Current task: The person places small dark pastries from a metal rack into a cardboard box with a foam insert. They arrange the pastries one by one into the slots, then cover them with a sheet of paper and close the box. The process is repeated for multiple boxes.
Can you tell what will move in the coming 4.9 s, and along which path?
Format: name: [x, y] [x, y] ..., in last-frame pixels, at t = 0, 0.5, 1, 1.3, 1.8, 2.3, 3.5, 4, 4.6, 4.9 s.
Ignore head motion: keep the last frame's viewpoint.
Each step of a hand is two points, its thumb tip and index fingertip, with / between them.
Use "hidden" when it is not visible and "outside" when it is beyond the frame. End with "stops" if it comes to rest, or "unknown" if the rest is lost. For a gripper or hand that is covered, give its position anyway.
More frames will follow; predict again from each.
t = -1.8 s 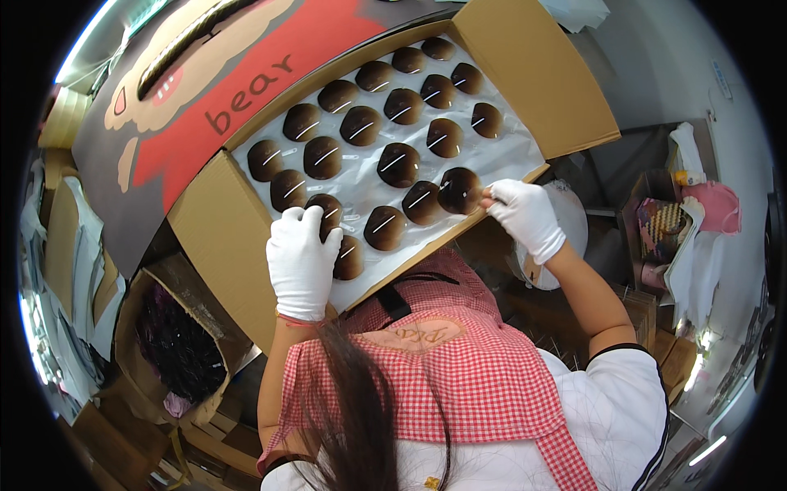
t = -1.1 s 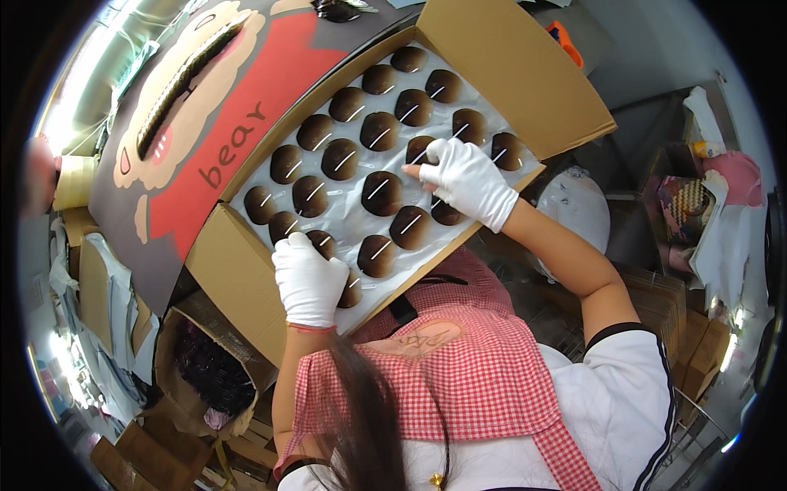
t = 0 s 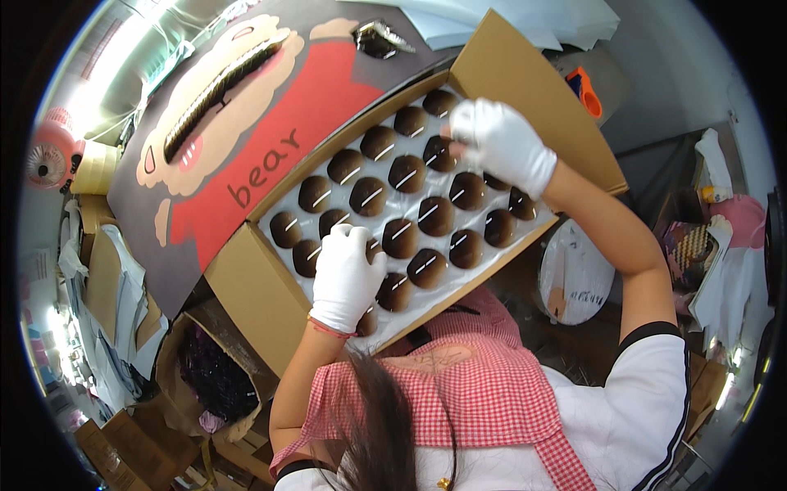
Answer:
white paper sheet: [504, 22] outside outside [362, 90] [423, 182] [383, 214] [397, 226] [401, 217] stops
stack of dark brown lenses: [215, 91] [215, 91] [215, 91] [215, 91] [215, 91] [215, 91] [215, 91] [219, 95] [247, 78] [281, 111]
left hand: [375, 254]/[367, 237] [387, 212]/[372, 193] [388, 207]/[365, 181] [338, 246]/[336, 227] [333, 284]/[349, 272] [328, 297]/[366, 273] [378, 230]/[336, 191] [200, 162]/[163, 165] [256, 85]/[239, 79] [282, 134]/[258, 122]
right hand: [456, 151]/[454, 137] [434, 8]/[467, 12] outside [426, 197]/[420, 191] [436, 292]/[446, 277] [423, 293]/[429, 278] [383, 200]/[353, 166] [295, 45]/[289, 36] [229, 71]/[232, 64] [255, 102]/[259, 93]

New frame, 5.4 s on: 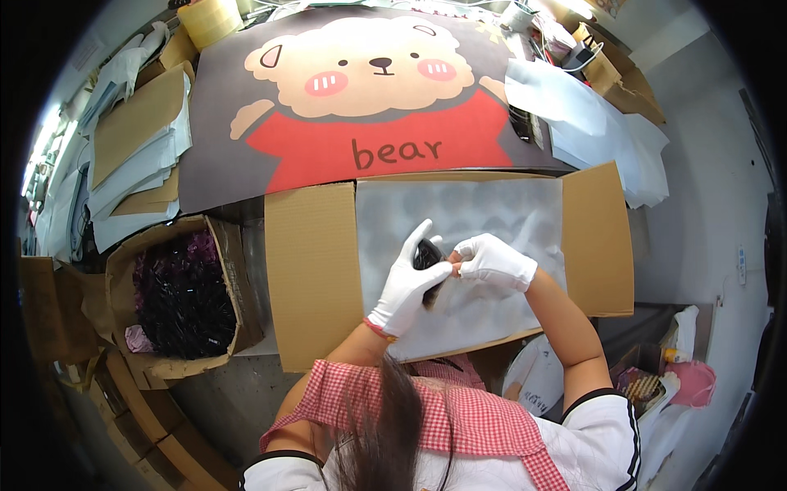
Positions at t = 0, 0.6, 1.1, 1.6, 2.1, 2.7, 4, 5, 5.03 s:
stack of dark brown lenses: [429, 268] [421, 289] [463, 251] [441, 304] [417, 326] [471, 296] [448, 337] [493, 324] [502, 322]
left hand: [446, 265]/[424, 224] [420, 271]/[402, 237] [451, 230]/[438, 206] [441, 289]/[438, 263] [406, 296]/[410, 278] [456, 271]/[455, 254] [427, 321]/[426, 294] [359, 329]/[352, 298] [362, 329]/[358, 300]
right hand: [449, 267]/[453, 271] [481, 212]/[485, 209] [549, 210]/[559, 198] [446, 305]/[452, 299] [481, 251]/[486, 246] [533, 261]/[543, 249] [553, 281]/[557, 280] [481, 336]/[489, 333] [491, 335]/[497, 331]

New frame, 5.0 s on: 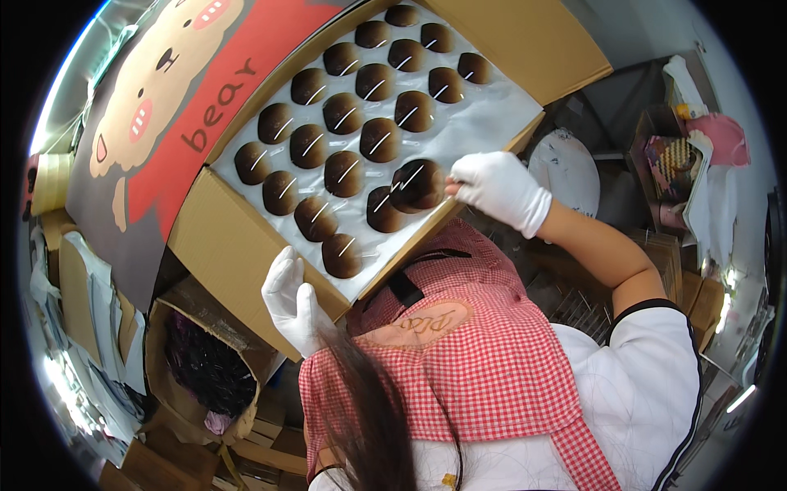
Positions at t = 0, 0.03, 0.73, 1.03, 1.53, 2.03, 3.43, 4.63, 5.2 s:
metal rack: hidden hidden hidden hidden [614, 487] [607, 475] hidden [160, 104] [164, 99]
left hand: [309, 284]/[284, 261] [314, 281]/[291, 258] [395, 225]/[393, 207] [419, 206]/[432, 169] [454, 74]/[445, 42] [464, 67]/[465, 50] [143, 204]/[72, 301] [134, 121]/[114, 77] [135, 116]/[119, 67]
right hand: [447, 196]/[455, 186] [457, 187]/[463, 178] [501, 140]/[501, 123] [507, 198]/[512, 177] [552, 380]/[556, 374] [614, 482]/[615, 488] unknown

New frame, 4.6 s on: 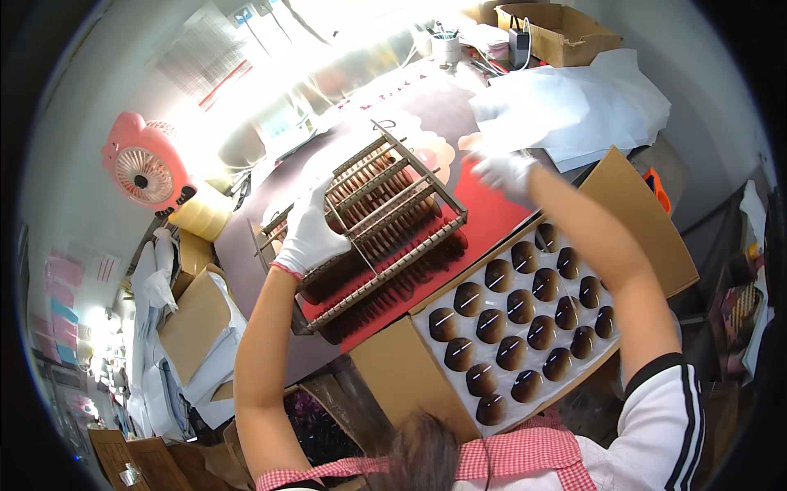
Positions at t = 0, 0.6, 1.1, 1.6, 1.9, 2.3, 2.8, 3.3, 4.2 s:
metal rack: [363, 231] [369, 229] [363, 227] [365, 222] [358, 218] [453, 309] outside hidden hidden
thin metal rod: hidden [479, 225] [473, 207] [619, 103] [648, 157] hidden hidden hidden hidden
left hand: [340, 237]/[324, 181] [343, 233]/[332, 175] [335, 234]/[328, 175] [341, 226]/[333, 172] [330, 223]/[324, 167] [419, 345]/[408, 250] [603, 448]/[661, 430] [583, 355]/[615, 327] [572, 370]/[589, 333]
right hand: [467, 153]/[461, 165] [408, 149]/[409, 142] [395, 115]/[403, 127] [670, 69]/[658, 73] [684, 120]/[678, 130] [659, 215]/[664, 188] outside/[631, 478] unknown

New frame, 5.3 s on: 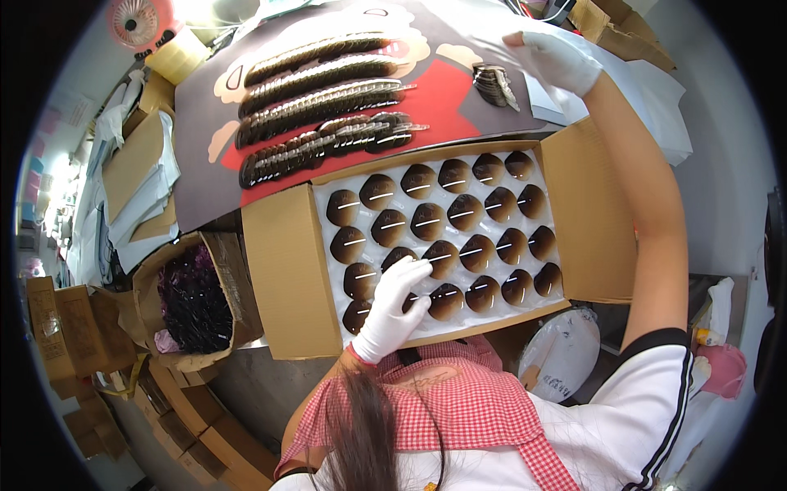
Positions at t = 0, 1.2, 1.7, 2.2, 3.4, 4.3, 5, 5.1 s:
white paper sheet: [578, 68] [441, 247] stops
stack of dark brown lenses: [326, 144] [326, 144] [351, 132] [355, 206] [405, 267] [371, 319] [400, 297] [405, 303]
left hand: [424, 301]/[428, 267] [297, 211]/[273, 173] [341, 161]/[310, 133] [349, 186]/[336, 166] [397, 235]/[404, 218] [364, 290]/[377, 275] [393, 271]/[389, 248] [405, 280]/[403, 257]
right hand: [512, 44]/[500, 52] [443, 181]/[449, 153] [374, 125]/[375, 103] [383, 185]/[385, 196] [533, 174]/[540, 168] [398, 243]/[405, 234] [482, 261]/[487, 241] [441, 313]/[446, 296]

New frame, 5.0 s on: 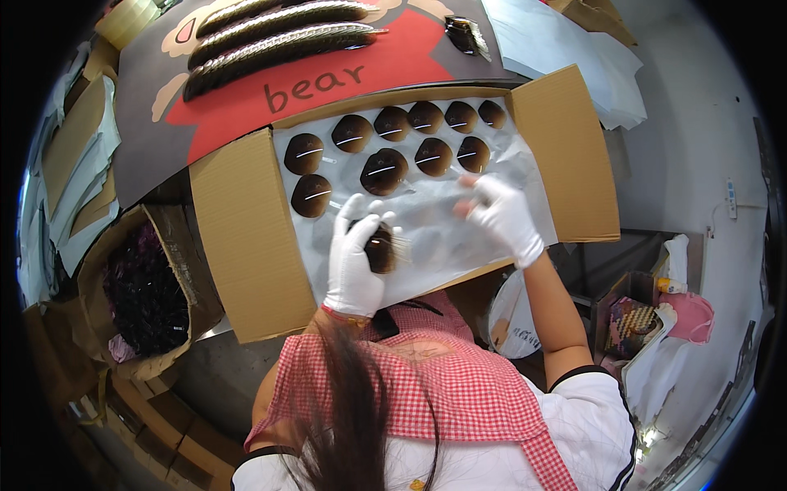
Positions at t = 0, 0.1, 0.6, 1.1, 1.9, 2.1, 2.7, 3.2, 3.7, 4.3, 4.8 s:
stack of dark brown lenses: [380, 248] [388, 253] [355, 317] [373, 290] [373, 277] [353, 302] [486, 238] hidden hidden hidden hidden
left hand: [369, 220]/[359, 197] [384, 229]/[378, 204] [352, 284]/[357, 261] [374, 269]/[375, 241] [384, 270]/[367, 232] [345, 300]/[347, 266] [362, 276]/[359, 254] [399, 276]/[405, 266] [383, 188]/[372, 154] [397, 199]/[379, 161] [409, 168]/[411, 152]
right hand: [460, 205]/[463, 185] [425, 262]/[427, 244] [371, 253]/[380, 246] [505, 208]/[512, 203] [397, 297]/[406, 286] [376, 311]/[384, 300] [499, 253]/[505, 248] [508, 215]/[510, 199] [529, 85]/[529, 71] [519, 70]/[520, 68] [550, 31]/[540, 29]

